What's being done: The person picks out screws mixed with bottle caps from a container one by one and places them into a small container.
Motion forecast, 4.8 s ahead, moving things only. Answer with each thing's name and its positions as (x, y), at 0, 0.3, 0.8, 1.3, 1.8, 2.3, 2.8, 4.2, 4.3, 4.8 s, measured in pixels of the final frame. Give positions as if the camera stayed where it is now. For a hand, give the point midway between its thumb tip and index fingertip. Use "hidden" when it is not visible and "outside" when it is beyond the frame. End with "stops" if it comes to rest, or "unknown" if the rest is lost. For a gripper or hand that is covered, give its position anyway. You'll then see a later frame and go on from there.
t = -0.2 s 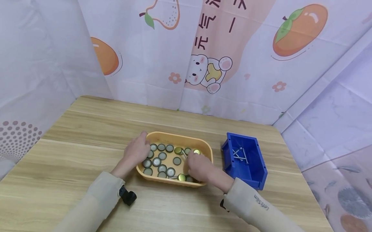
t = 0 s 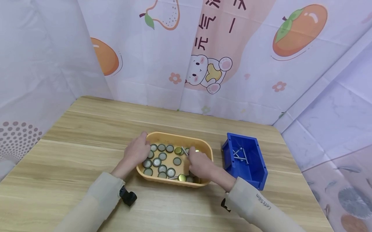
long silver screw: (185, 153) (185, 152) (190, 144) (195, 139) (209, 131) (229, 129) (238, 138) hidden hidden (239, 157)
right hand: (192, 161) (189, 159) (196, 152) (201, 145) (215, 136) (235, 135) (246, 144) (209, 141) (206, 144) (199, 159)

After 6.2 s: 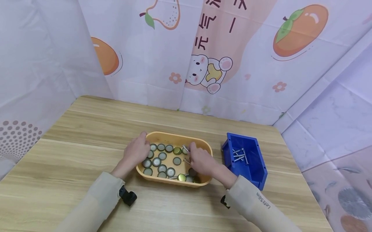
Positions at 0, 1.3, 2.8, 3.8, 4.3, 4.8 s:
long silver screw: (187, 150) (197, 141) (235, 126) (239, 159) stops
right hand: (191, 154) (202, 147) (240, 131) (243, 142) (223, 138) (192, 156)

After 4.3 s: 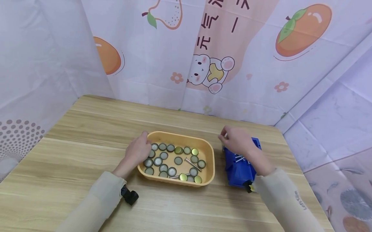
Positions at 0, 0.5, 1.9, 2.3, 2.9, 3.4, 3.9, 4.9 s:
long silver screw: (174, 177) (174, 177) (182, 171) (181, 169) (182, 170) (180, 165) (180, 156) (196, 137)
right hand: (225, 138) (193, 155) (190, 176) (190, 173) (188, 173) (187, 171) (185, 163) (203, 143)

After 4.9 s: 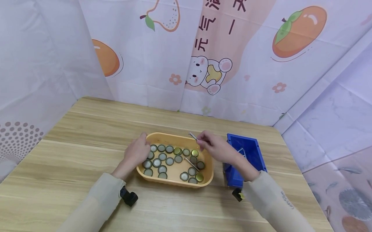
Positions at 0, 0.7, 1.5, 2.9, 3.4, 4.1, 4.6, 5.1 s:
long silver screw: (195, 137) (213, 131) (240, 134) hidden hidden hidden hidden hidden
long silver screw: (192, 164) (192, 164) (192, 164) (192, 164) (191, 165) (190, 158) (189, 154) (188, 150)
right hand: (201, 143) (219, 134) (245, 138) (204, 147) (197, 166) (196, 164) (193, 157) (192, 155)

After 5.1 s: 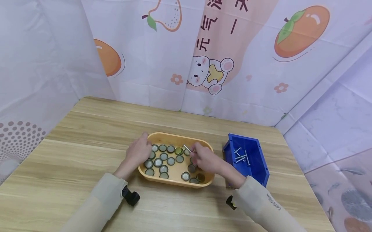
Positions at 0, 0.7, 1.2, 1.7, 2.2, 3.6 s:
long silver screw: (189, 150) (199, 139) (216, 129) (240, 126) (246, 134) (240, 156)
right hand: (193, 155) (204, 144) (222, 134) (245, 130) (252, 139) (244, 134)

